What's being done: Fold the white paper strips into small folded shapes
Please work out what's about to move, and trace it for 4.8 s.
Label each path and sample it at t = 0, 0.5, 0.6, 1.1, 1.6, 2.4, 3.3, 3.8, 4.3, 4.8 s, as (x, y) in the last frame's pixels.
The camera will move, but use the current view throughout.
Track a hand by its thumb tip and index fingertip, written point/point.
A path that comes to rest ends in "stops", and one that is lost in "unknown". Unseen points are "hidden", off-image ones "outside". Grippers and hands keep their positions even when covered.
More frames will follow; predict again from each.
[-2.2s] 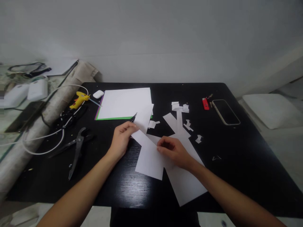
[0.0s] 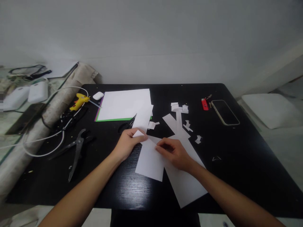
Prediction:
long white paper strip: (153, 146) (156, 147) (158, 148) (158, 143) (158, 146) (156, 149) (154, 145) (157, 140) (159, 135) (158, 131)
left hand: (148, 137)/(146, 138) (135, 123)/(134, 126) (135, 123)/(135, 124) (145, 131)/(144, 132) (154, 147)/(155, 142) (154, 145)/(153, 143) (153, 142)/(150, 137) (154, 142)/(152, 140) (155, 146)/(151, 137) (146, 136)/(144, 127)
right hand: (155, 147)/(156, 151) (156, 144)/(158, 149) (157, 143)/(158, 147) (157, 141)/(159, 141) (157, 143)/(159, 142) (153, 153)/(157, 145) (156, 145)/(157, 141) (156, 144)/(166, 136) (161, 137)/(176, 118) (171, 127)/(172, 120)

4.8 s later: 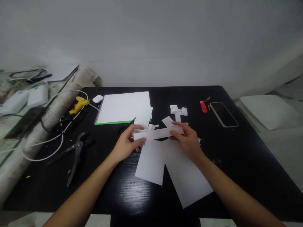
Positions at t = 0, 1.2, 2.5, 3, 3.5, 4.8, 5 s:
long white paper strip: (158, 134) (156, 133) (155, 134) (157, 144) (170, 165) (162, 156) (163, 156)
left hand: (146, 139)/(143, 130) (144, 135)/(142, 131) (137, 133)/(140, 129) (136, 132)/(138, 131) (149, 147)/(153, 149) (146, 136)/(145, 136) (146, 136)/(145, 132)
right hand: (170, 129)/(172, 122) (168, 134)/(172, 133) (168, 135)/(166, 131) (172, 141)/(165, 142) (158, 148)/(158, 153) (155, 159)/(151, 157) (156, 155)/(152, 156)

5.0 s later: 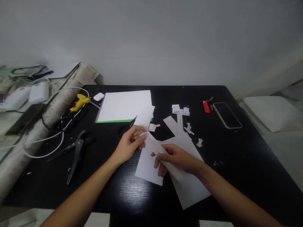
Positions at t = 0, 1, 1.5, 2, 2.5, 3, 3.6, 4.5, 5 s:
long white paper strip: (163, 156) (158, 153) (156, 151) stops
left hand: (147, 135)/(145, 131) (159, 151)/(158, 147) (156, 149)/(157, 147) (157, 147)/(155, 155) (158, 149)/(156, 156) (159, 152)/(158, 154) (157, 148)/(152, 155) (153, 140)/(149, 152) (149, 141)/(148, 147)
right hand: (156, 155)/(152, 156) (158, 140)/(146, 147) (156, 145)/(148, 156) (157, 145)/(149, 159) (156, 147)/(150, 159) (155, 150)/(150, 161) (155, 150)/(151, 159) (155, 148)/(150, 158) (154, 154)/(148, 158)

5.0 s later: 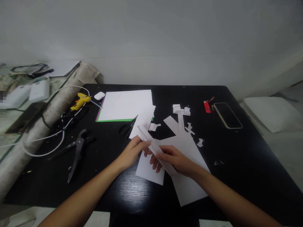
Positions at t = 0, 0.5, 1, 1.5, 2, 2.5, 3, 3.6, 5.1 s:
long white paper strip: (156, 149) (156, 147) (155, 149) (151, 143) (152, 144) (153, 141) (148, 151) (151, 149) (162, 172)
left hand: (150, 141)/(149, 146) (150, 138)/(150, 140) (144, 131)/(145, 134) (141, 128)/(141, 132) (149, 136)/(145, 128) (151, 138)/(149, 130) (156, 145)/(158, 140) (158, 153)/(155, 146) (161, 154)/(158, 161)
right hand: (155, 154)/(149, 157) (152, 160)/(152, 158) (153, 157)/(148, 157) (154, 161)/(148, 156) (153, 161)/(150, 156) (152, 159)/(149, 154) (163, 144)/(158, 135) (161, 147)/(162, 142) (161, 143)/(161, 139)

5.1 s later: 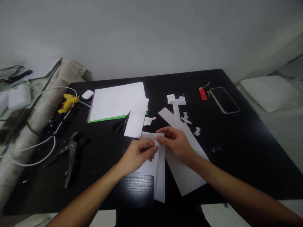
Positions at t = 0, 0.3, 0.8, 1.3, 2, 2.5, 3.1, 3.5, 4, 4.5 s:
long white paper strip: (160, 165) (163, 174) (174, 165) (174, 165) (175, 166) (174, 166) (176, 168) (176, 170) (172, 163) (173, 166)
left hand: (157, 148)/(155, 155) (151, 140)/(151, 135) (152, 143)/(153, 141) (153, 143)/(154, 142) (152, 146)/(156, 143) (152, 145)/(155, 143) (148, 138)/(149, 141) (151, 143)/(151, 147) (148, 138)/(146, 144) (148, 139)/(148, 142)
right hand: (156, 137)/(157, 133) (155, 141)/(156, 135) (154, 143)/(154, 136) (154, 144)/(155, 136) (154, 145)/(155, 137) (154, 146)/(157, 138) (153, 147)/(157, 138) (152, 147)/(154, 139) (151, 143)/(151, 150) (152, 144)/(152, 149)

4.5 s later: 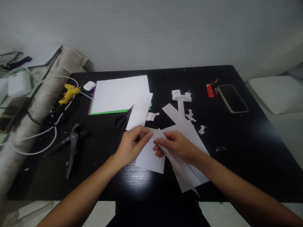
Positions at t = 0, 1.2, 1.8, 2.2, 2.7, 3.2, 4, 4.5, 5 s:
long white paper strip: (176, 163) (179, 163) (178, 163) (178, 163) (179, 162) (179, 163) (179, 165) (180, 168) (176, 162)
left hand: (151, 134)/(151, 137) (156, 141)/(159, 138) (155, 142)/(159, 138) (154, 142)/(158, 138) (154, 143)/(157, 136) (155, 143)/(160, 138) (153, 137)/(155, 138) (154, 138)/(152, 142) (150, 133)/(148, 139)
right hand: (155, 140)/(154, 145) (157, 137)/(158, 142) (156, 137)/(158, 143) (156, 138)/(158, 143) (159, 137)/(159, 141) (158, 139)/(158, 141) (158, 136)/(159, 140) (156, 136)/(159, 144) (154, 141)/(154, 147)

